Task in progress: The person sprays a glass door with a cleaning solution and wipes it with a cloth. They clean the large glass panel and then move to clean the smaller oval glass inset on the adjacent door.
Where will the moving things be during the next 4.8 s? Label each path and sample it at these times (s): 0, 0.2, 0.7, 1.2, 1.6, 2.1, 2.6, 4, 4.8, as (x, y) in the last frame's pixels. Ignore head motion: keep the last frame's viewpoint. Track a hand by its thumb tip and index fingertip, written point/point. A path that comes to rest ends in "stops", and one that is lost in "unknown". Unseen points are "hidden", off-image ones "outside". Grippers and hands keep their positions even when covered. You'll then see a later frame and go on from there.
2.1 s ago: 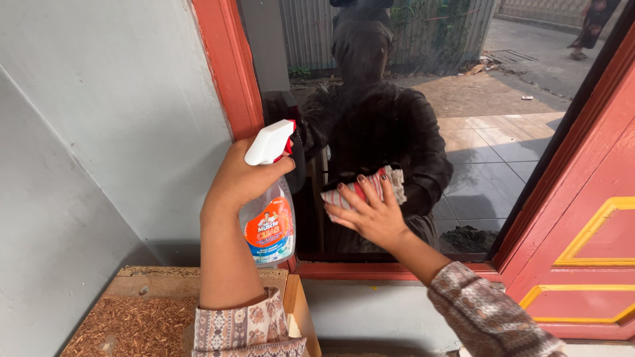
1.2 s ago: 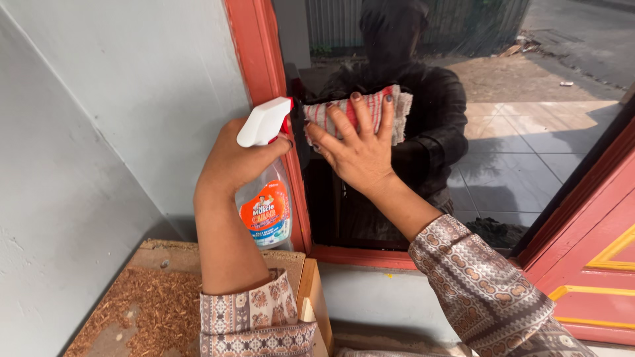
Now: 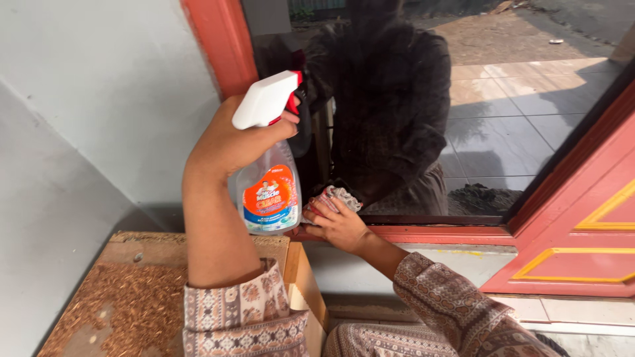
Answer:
clear spray bottle with white trigger head: (266, 161) (266, 163) (269, 164) (271, 168) (269, 170) (264, 171) (265, 171) (361, 183) (353, 196)
red and white striped cloth: (332, 204) (334, 206) (402, 204) (461, 212) (390, 210) (368, 178) (454, 194) (505, 156) (444, 187)
left hand: (292, 125)/(294, 111) (290, 129)/(292, 115) (292, 132)/(294, 117) (295, 135)/(296, 125) (293, 137)/(296, 125) (288, 139)/(292, 124) (289, 138)/(292, 125) (397, 162)/(404, 142) (389, 178)/(392, 153)
right hand: (320, 232)/(308, 226) (329, 233)/(315, 226) (390, 229)/(378, 223) (427, 228)/(422, 215) (367, 237)/(351, 217) (336, 192)/(327, 178) (422, 196)/(429, 182) (467, 160)/(480, 140) (402, 193)/(403, 181)

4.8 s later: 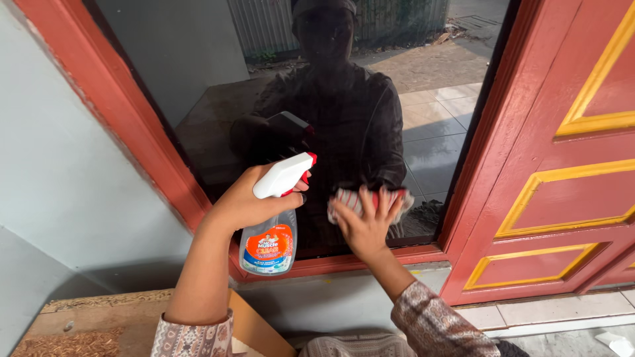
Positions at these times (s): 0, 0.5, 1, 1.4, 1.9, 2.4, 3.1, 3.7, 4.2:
clear spray bottle with white trigger head: (271, 220) (306, 214) (325, 293) (325, 312) (301, 322) (299, 322) (292, 326) (269, 335) (269, 335)
red and white striped cloth: (370, 204) (419, 160) (410, 218) (402, 232) (359, 238) (343, 240) (373, 239) (293, 243) (264, 238)
left hand: (300, 201)/(305, 180) (328, 200)/(333, 174) (333, 273)/(329, 256) (329, 297)/(328, 284) (307, 304)/(301, 290) (304, 306)/(299, 293) (297, 308)/(285, 295) (277, 313)/(255, 302) (278, 314)/(257, 302)
right hand: (336, 213)/(333, 202) (386, 167)/(389, 148) (388, 227)/(387, 213) (384, 239)/(387, 225) (338, 246)/(334, 235) (328, 257)/(316, 246) (351, 252)/(340, 241) (280, 262)/(268, 253) (254, 261)/(241, 255)

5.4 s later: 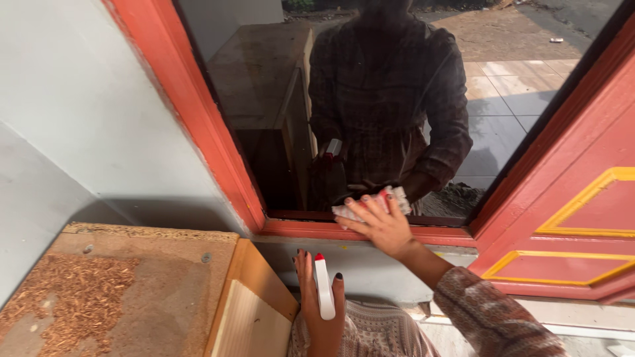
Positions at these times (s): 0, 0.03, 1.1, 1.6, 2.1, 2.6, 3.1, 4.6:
clear spray bottle with white trigger head: (325, 297) (324, 297) (316, 301) (318, 297) (317, 299) (316, 301) (324, 300) (341, 282)
red and white striped cloth: (372, 206) (368, 206) (368, 154) (352, 199) (319, 180) (416, 115) (421, 185) (443, 177)
left hand: (337, 279)/(309, 255) (336, 280)/(308, 256) (328, 282)/(296, 259) (331, 280)/(298, 257) (330, 282)/(297, 258) (330, 284)/(300, 258) (337, 284)/(306, 258) (358, 264)/(332, 234)
right hand: (365, 220)/(338, 215) (360, 222)/(334, 215) (332, 162)/(324, 148) (345, 216)/(318, 208) (310, 193)/(281, 185) (376, 124)/(371, 100) (388, 193)/(385, 180) (408, 185)/(410, 174)

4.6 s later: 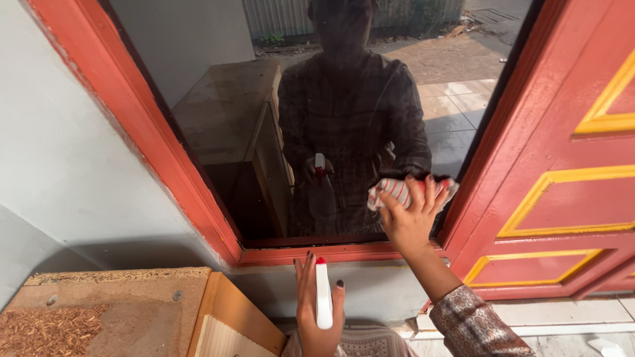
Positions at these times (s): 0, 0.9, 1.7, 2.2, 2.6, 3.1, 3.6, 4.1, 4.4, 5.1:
clear spray bottle with white trigger head: (323, 304) (288, 279) (280, 282) (338, 251) (370, 198) (366, 187) (366, 188) (363, 190) (356, 223) (327, 265)
red and white striped cloth: (412, 193) (306, 121) (352, 183) (455, 66) (459, 72) (456, 82) (457, 83) (457, 88) (450, 118) (404, 199)
left hand: (339, 285)/(312, 258) (289, 239)/(267, 222) (281, 241)/(260, 230) (360, 214)/(328, 197) (393, 177)/(355, 166) (391, 170)/(348, 164) (390, 168)/(347, 163) (386, 173)/(346, 166) (371, 191)/(332, 181) (340, 228)/(306, 218)
right hand: (381, 204)/(381, 194) (265, 140)/(252, 110) (336, 205)/(311, 194) (407, 92)/(408, 59) (411, 97)/(412, 61) (403, 105)/(410, 73) (406, 106)/(410, 73) (407, 110)/(413, 78) (401, 136)/(408, 109) (381, 213)/(370, 202)

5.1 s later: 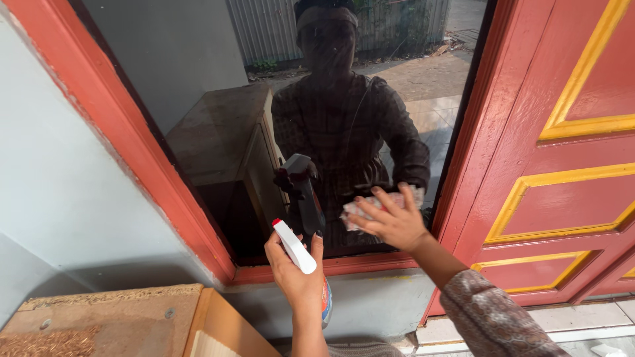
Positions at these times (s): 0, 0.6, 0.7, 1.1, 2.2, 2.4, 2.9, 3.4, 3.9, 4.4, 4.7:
clear spray bottle with white trigger head: (308, 273) (267, 286) (262, 289) (256, 295) (256, 265) (255, 266) (255, 268) (258, 303) (263, 312) (281, 310) (282, 313)
red and white striped cloth: (383, 207) (353, 163) (328, 163) (262, 206) (346, 193) (347, 194) (336, 195) (260, 196) (303, 214) (397, 176) (401, 201)
left hand: (320, 236)/(288, 228) (269, 251)/(242, 244) (262, 256)/(236, 248) (260, 267)/(235, 258) (255, 225)/(229, 226) (255, 226)/(227, 227) (257, 234)/(230, 232) (268, 277)/(242, 267) (272, 282)/(247, 273) (292, 281)/(271, 270) (294, 285)/(272, 273)
right hand: (362, 222)/(351, 211) (320, 175)/(314, 157) (296, 175)/(288, 157) (248, 219)/(224, 209) (320, 211)/(309, 199) (319, 213)/(309, 200) (307, 212)/(300, 199) (237, 216)/(220, 201) (291, 232)/(270, 225) (367, 186)/(371, 172) (381, 203)/(385, 189)

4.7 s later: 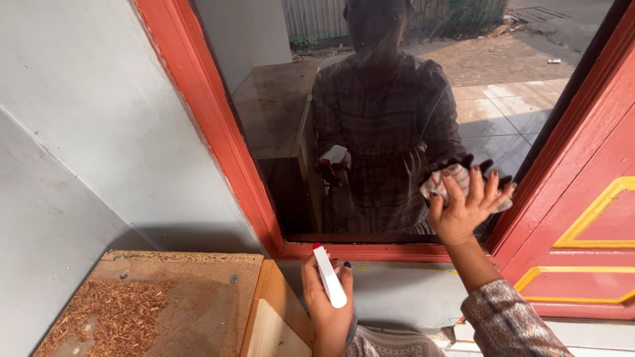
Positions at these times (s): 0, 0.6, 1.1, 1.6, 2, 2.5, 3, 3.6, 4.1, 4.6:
clear spray bottle with white trigger head: (334, 294) (322, 296) (329, 291) (385, 259) (421, 263) (421, 254) (573, 212) outside outside outside
red and white striped cloth: (463, 188) (340, 160) (365, 196) (469, 120) (541, 48) (560, 106) outside outside outside outside
left hand: (347, 267)/(324, 253) (337, 274)/(315, 258) (343, 266)/(319, 251) (406, 239)/(384, 219) (437, 245)/(424, 230) (433, 251)/(433, 250) (627, 198)/(577, 165) outside outside outside
right hand: (439, 190)/(446, 175) (308, 170)/(301, 153) (352, 210)/(331, 203) (428, 137)/(427, 114) (496, 70)/(502, 36) (498, 127)/(520, 91) outside outside outside outside

